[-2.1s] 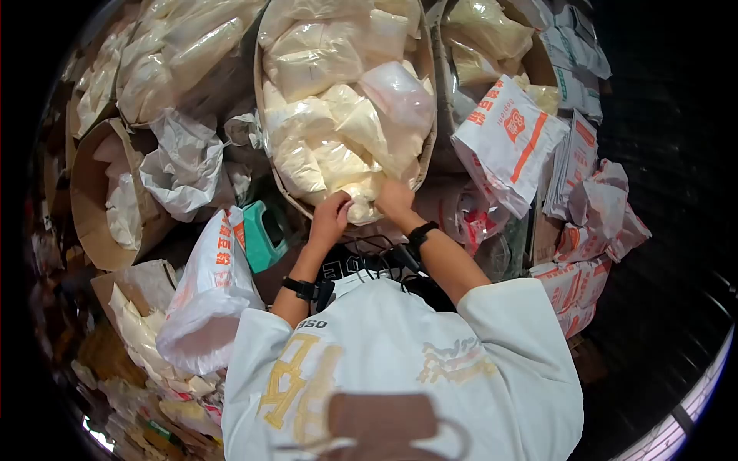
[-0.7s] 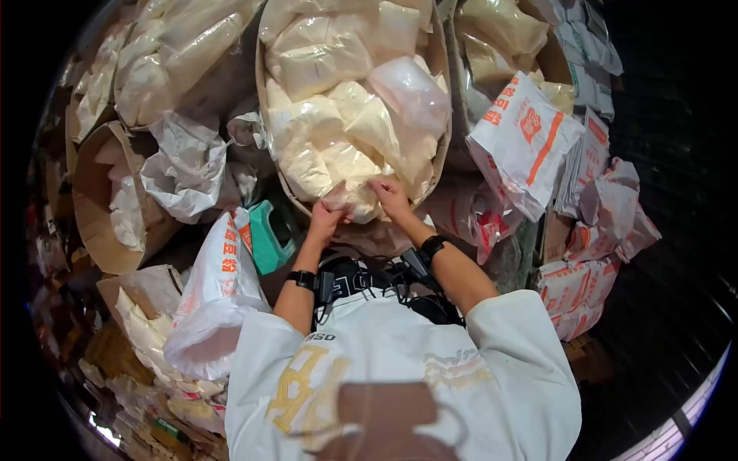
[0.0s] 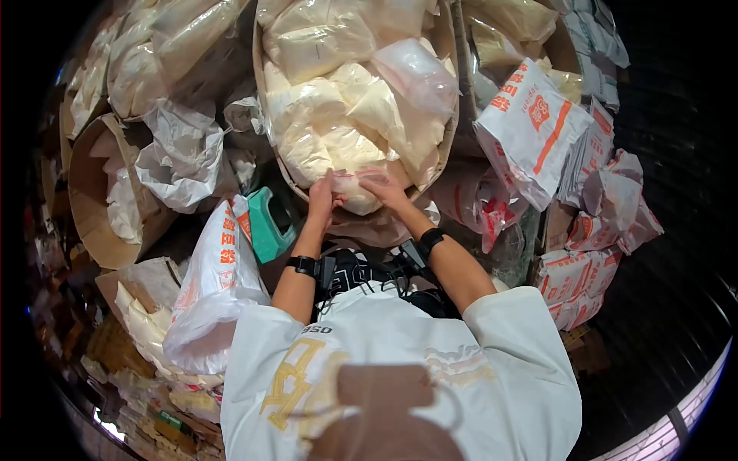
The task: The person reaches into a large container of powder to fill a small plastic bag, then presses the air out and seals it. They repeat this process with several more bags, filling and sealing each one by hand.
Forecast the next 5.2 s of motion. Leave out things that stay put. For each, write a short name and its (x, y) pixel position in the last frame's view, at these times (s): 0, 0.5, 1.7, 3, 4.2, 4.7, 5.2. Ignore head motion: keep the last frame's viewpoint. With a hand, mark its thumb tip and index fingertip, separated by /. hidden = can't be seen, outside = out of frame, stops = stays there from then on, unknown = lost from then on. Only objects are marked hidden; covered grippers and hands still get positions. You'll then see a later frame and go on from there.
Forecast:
powder-filled clear zip bag with red seal: (359, 192) (359, 190) (339, 151) (344, 168) (364, 155) stops
left hand: (336, 171)/(342, 175) (347, 180)/(345, 178) (327, 122)/(328, 121) (330, 139)/(329, 132) (348, 151)/(354, 115) (342, 129)/(353, 127) (327, 119)/(344, 130)
right hand: (362, 181)/(359, 173) (368, 174)/(361, 174) (355, 139)/(351, 111) (349, 157)/(345, 145) (391, 144)/(389, 138) (392, 146)/(394, 145) (382, 138)/(384, 117)

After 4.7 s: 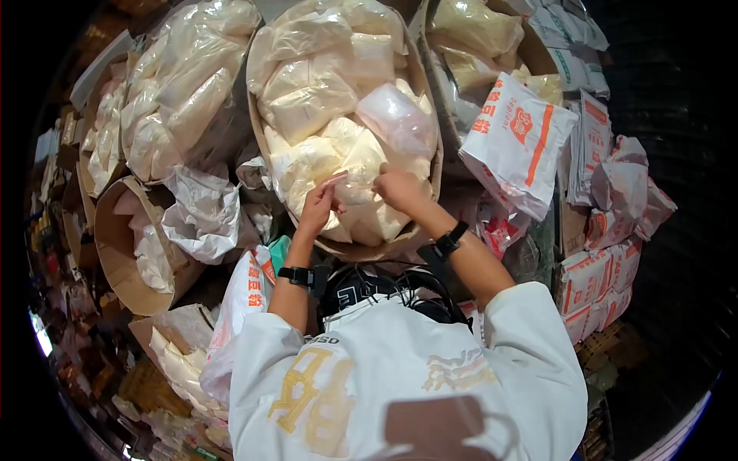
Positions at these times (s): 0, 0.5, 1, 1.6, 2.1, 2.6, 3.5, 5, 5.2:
left hand: (333, 184)/(344, 179) (321, 177)/(337, 183) (316, 169)/(333, 177) (336, 177)/(339, 174) (320, 168)/(333, 169) (313, 165)/(331, 171) (321, 165)/(333, 171) (317, 164)/(319, 169) (320, 164)/(321, 168)
right hand: (380, 191)/(381, 189) (368, 187)/(367, 167) (365, 163)/(362, 171) (366, 171)/(362, 170) (377, 161)/(371, 162) (377, 159)/(369, 169) (374, 158)/(373, 162) (328, 166)/(330, 162) (329, 167)/(332, 162)

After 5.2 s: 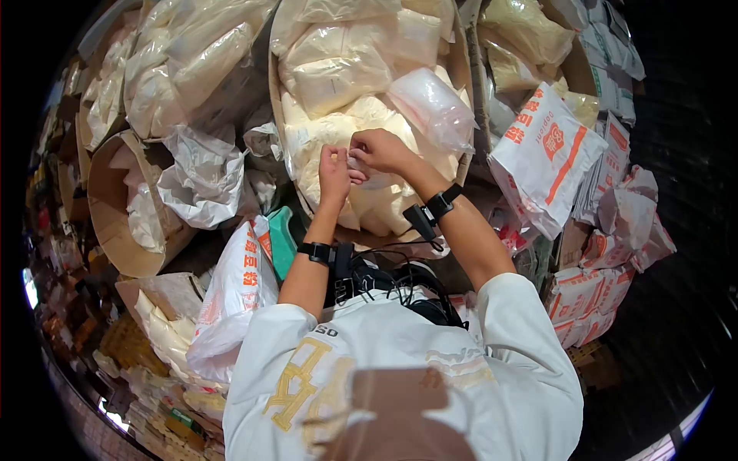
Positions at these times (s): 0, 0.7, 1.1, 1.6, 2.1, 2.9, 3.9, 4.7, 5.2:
powder-filled clear zip bag with red seal: (376, 188) (377, 187) (379, 191) (378, 190) (376, 191) (375, 195) (377, 182) (358, 186) (361, 226)
left hand: (344, 148)/(343, 152) (345, 146)/(345, 148) (357, 150)/(360, 149) (350, 149)/(357, 150) (349, 151)/(354, 152) (354, 153)/(357, 153) (338, 148)/(346, 149) (332, 154)/(339, 152) (334, 212)/(340, 207)
right hand: (354, 154)/(357, 149) (363, 153)/(367, 153) (371, 153)/(376, 153) (366, 149)/(372, 156) (363, 150)/(369, 155) (375, 160)/(388, 161) (413, 155)/(420, 155) (382, 161)/(376, 155) (386, 210)/(368, 188)

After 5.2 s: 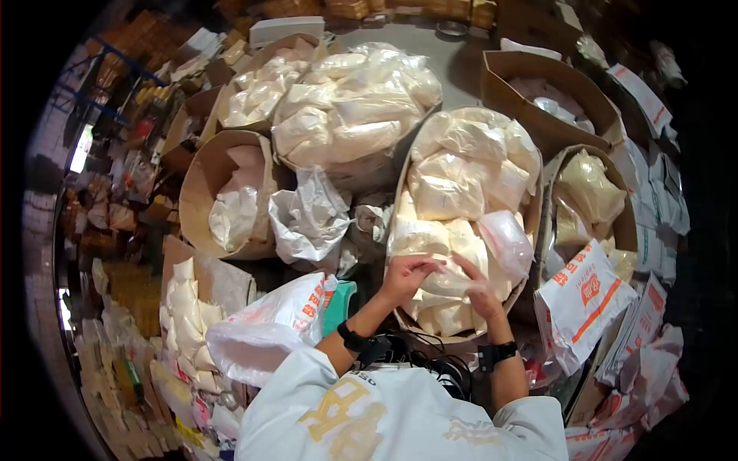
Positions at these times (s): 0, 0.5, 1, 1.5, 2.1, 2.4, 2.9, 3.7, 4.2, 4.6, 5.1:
powder-filled clear zip bag with red seal: (444, 288) (396, 309) (347, 281) (237, 70) hidden hidden hidden hidden hidden hidden hidden
empty clear zip bag: hidden hidden hidden hidden hidden hidden (507, 239) (532, 282) (446, 317) (431, 344) (445, 334)
left hand: (436, 268)/(440, 268) (391, 264)/(397, 269) (343, 290)/(352, 283) (271, 113)/(277, 114) (395, 272)/(393, 259) (405, 293)/(402, 264) (405, 297)/(402, 266) (406, 291)/(403, 267) (440, 295)/(453, 279) (437, 333)/(452, 319) (457, 337)/(459, 326)
right hand: (462, 285)/(455, 270) (412, 295)/(401, 289) (370, 290)/(366, 275) (436, 263)/(430, 261) (464, 278)/(486, 264) (520, 263)/(524, 266) (518, 260)/(521, 255) (572, 280)/(567, 280) (467, 350)/(459, 349) (474, 339)/(461, 335) (459, 346)/(462, 339)

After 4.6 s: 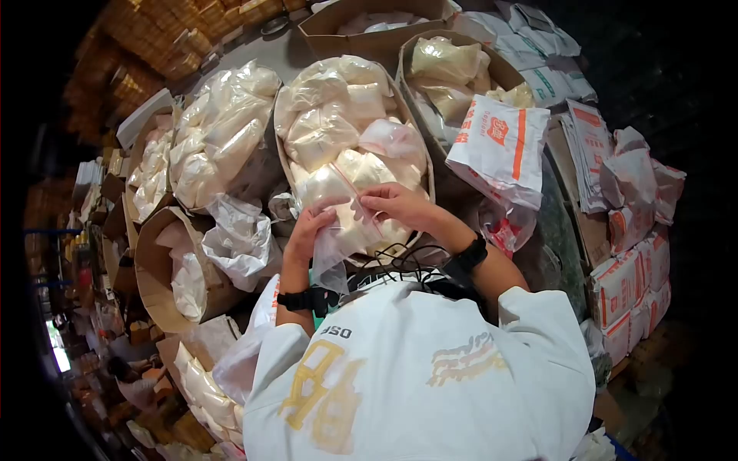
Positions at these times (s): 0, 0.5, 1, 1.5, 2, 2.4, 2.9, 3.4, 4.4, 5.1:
empty clear zip bag: (338, 228) (346, 215) (359, 206) (366, 205) (361, 213) (360, 212) (361, 209) (361, 208) (348, 218) (335, 221)
left hand: (333, 216)/(344, 201) (356, 210)/(356, 203) (354, 213)/(358, 215) (363, 216)/(366, 216) (360, 218)/(363, 222) (361, 216)/(359, 219) (363, 217)/(358, 225) (369, 231)/(361, 233) (327, 222)/(324, 210) (354, 247)/(342, 232)
right hand: (365, 198)/(356, 205) (362, 216)/(363, 209) (365, 227)/(371, 225) (367, 228)/(376, 228) (371, 221)/(380, 220) (370, 219)/(374, 217) (365, 219)/(371, 221) (376, 216)/(381, 214) (372, 205)/(370, 197) (337, 234)/(337, 238)

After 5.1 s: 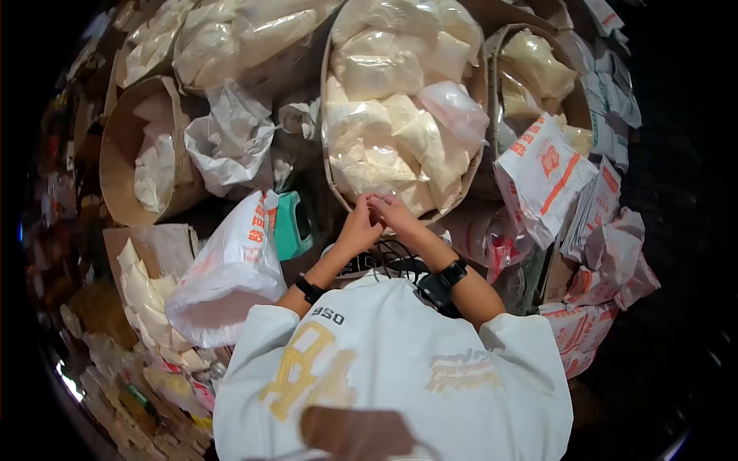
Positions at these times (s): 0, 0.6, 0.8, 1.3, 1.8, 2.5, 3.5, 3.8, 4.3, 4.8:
empty clear zip bag: (372, 182) (415, 206) (426, 200) (414, 178) (423, 169) (398, 142) (388, 151) (382, 153) (396, 162) (396, 162)
small pouch of cream powder: hidden (364, 185) (364, 185) (367, 184) (354, 168) (369, 191) (375, 198) (375, 204) (377, 215) (370, 216)
left hand: (383, 223)/(375, 198) (362, 167)/(372, 163) (360, 173)/(368, 168) (358, 183)/(364, 172) (359, 173)/(363, 148) (363, 188)/(373, 181) (375, 186)/(382, 187) (377, 205)/(384, 196) (381, 207)/(392, 205) (383, 211)/(390, 201)
right hand: (370, 200)/(365, 201) (427, 224)/(427, 216) (440, 216)/(440, 208) (424, 194)/(422, 181) (429, 177)/(445, 166) (405, 159)/(404, 151) (392, 168)/(385, 167) (391, 169)/(392, 167) (393, 172)/(394, 184) (399, 183)/(403, 181)

